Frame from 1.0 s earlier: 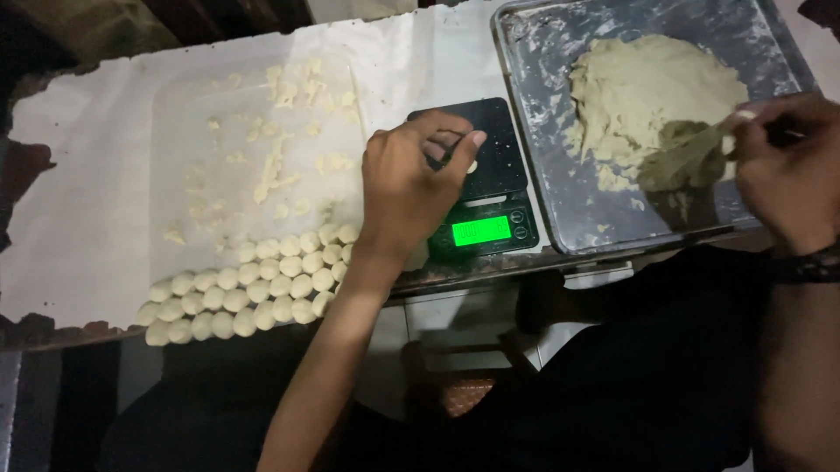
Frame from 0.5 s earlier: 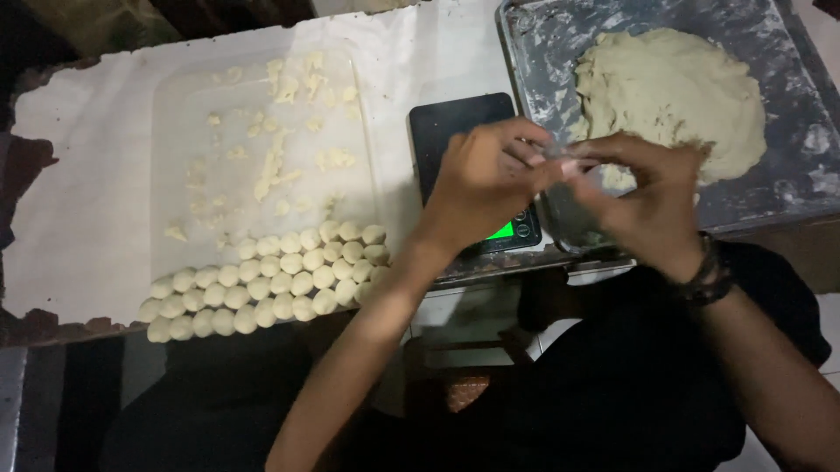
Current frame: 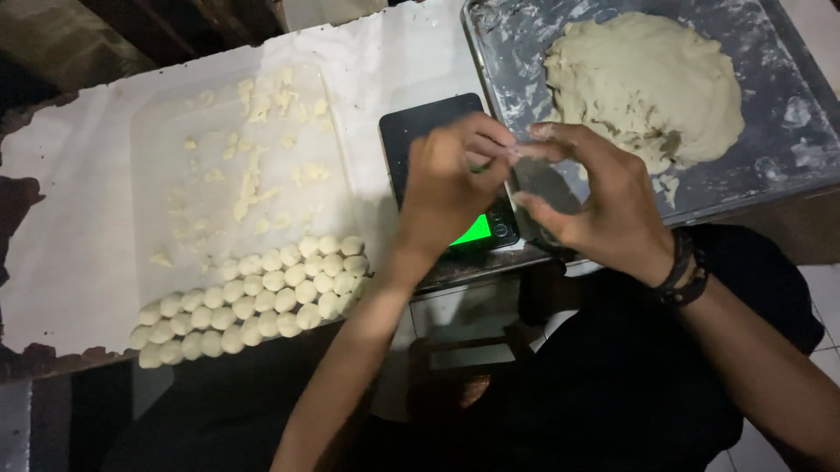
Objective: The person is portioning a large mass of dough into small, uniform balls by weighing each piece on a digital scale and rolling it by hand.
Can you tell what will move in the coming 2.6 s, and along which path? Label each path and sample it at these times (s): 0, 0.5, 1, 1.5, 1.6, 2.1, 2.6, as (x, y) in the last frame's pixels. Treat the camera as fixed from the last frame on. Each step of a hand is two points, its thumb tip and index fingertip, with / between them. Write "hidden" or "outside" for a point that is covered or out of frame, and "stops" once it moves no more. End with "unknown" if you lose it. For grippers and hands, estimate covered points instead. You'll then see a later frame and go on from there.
small pale dough piece: (513, 153) (443, 160) stops
small pale dough piece: hidden hidden hidden (672, 96) (598, 136) (507, 158) (440, 152)
left hand: (505, 151)/(509, 150) (436, 143)/(442, 130) (424, 143)/(441, 121) (482, 134)/(474, 122) (504, 143)/(498, 126) (504, 151)/(506, 141) (423, 150)/(441, 139)
right hand: (520, 194)/(540, 130) (658, 144)/(689, 97) (682, 138)/(687, 142) (658, 96)/(676, 69) (598, 136)/(618, 79) (517, 205)/(536, 131) (582, 141)/(594, 105)

